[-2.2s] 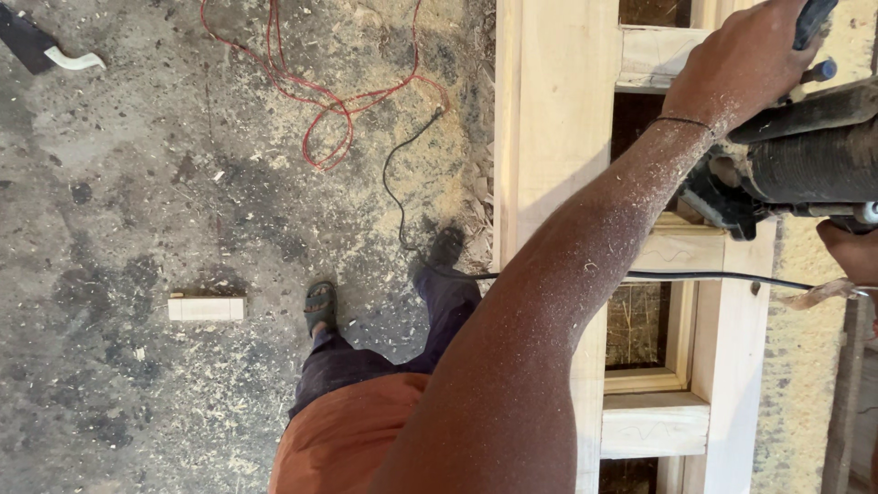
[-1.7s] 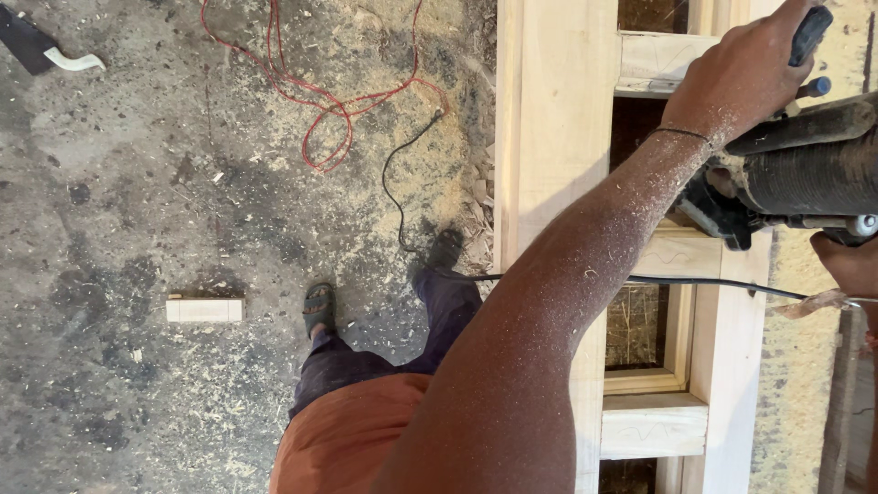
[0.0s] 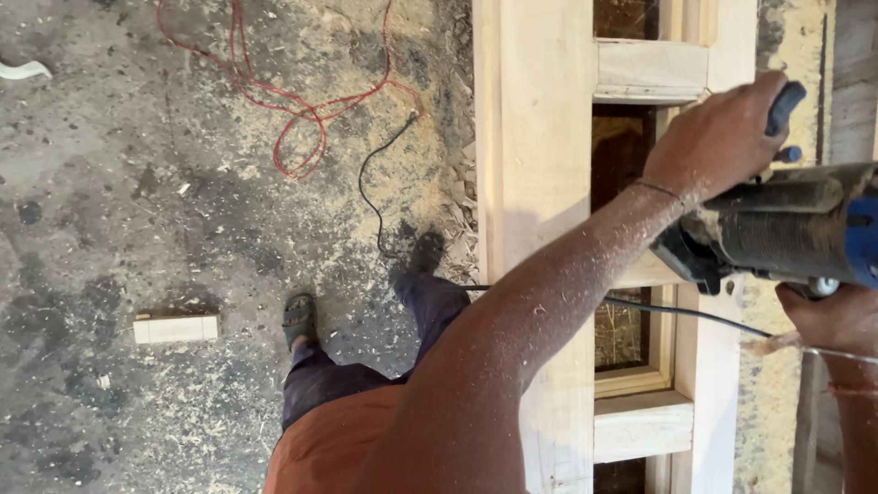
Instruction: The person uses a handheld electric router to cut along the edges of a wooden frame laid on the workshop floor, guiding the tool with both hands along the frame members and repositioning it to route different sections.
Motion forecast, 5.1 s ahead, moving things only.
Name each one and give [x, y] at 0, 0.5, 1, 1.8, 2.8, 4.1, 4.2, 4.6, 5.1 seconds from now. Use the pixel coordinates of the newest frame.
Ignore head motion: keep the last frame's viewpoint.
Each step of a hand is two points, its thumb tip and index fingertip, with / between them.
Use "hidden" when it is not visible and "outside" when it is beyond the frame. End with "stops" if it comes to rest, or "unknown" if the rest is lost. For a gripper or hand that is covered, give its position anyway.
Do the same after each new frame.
blue and black electric router: [796, 224] [792, 125] [790, 130] [809, 234] [751, 234] outside outside [777, 431] [701, 351]
right hand: [784, 278]/[796, 260] [788, 190]/[798, 164] [788, 194]/[821, 170] [770, 293]/[812, 263] [720, 289]/[754, 250] [819, 465]/outside outside [722, 451]/[754, 428] [673, 390]/[695, 384]

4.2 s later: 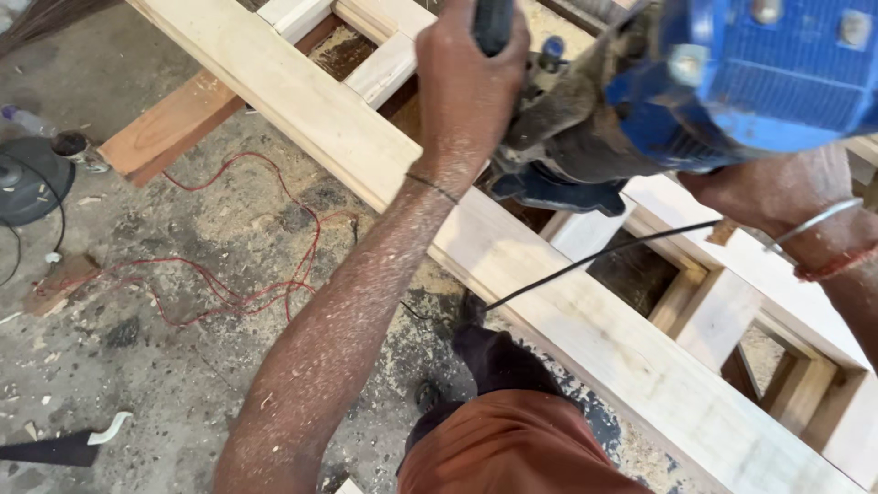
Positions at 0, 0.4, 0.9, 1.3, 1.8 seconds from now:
blue and black electric router: [665, 93] [636, 143] [579, 154] [575, 147] [594, 128]
left hand: [514, 16]/[504, 8] [532, 78]/[525, 68] [501, 115]/[492, 119] [496, 122]/[487, 123] [507, 101]/[497, 100]
right hand: [662, 161]/[683, 104] [652, 189]/[649, 157] [608, 193]/[621, 176] [621, 177]/[636, 162] [636, 159]/[638, 128]

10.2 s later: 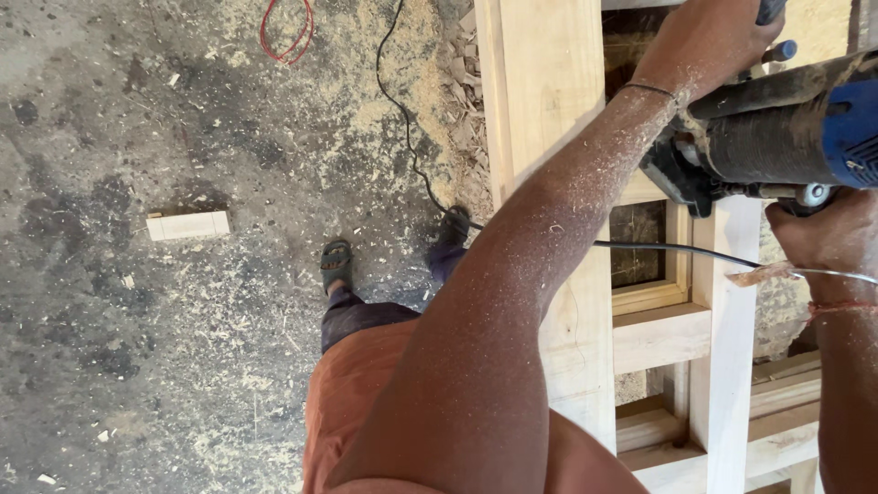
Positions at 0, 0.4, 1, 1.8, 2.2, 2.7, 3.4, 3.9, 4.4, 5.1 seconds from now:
blue and black electric router: [789, 134] [800, 128] [806, 117] [796, 120] [791, 125] [789, 125] [793, 130] stops
right hand: [770, 202]/[801, 172] [774, 187]/[796, 163] [790, 180]/[808, 165] [774, 193]/[813, 169] [770, 202]/[810, 176] [764, 199]/[804, 178] [756, 200]/[794, 168] [755, 205]/[795, 169] [751, 205]/[806, 158] [769, 197]/[810, 162]

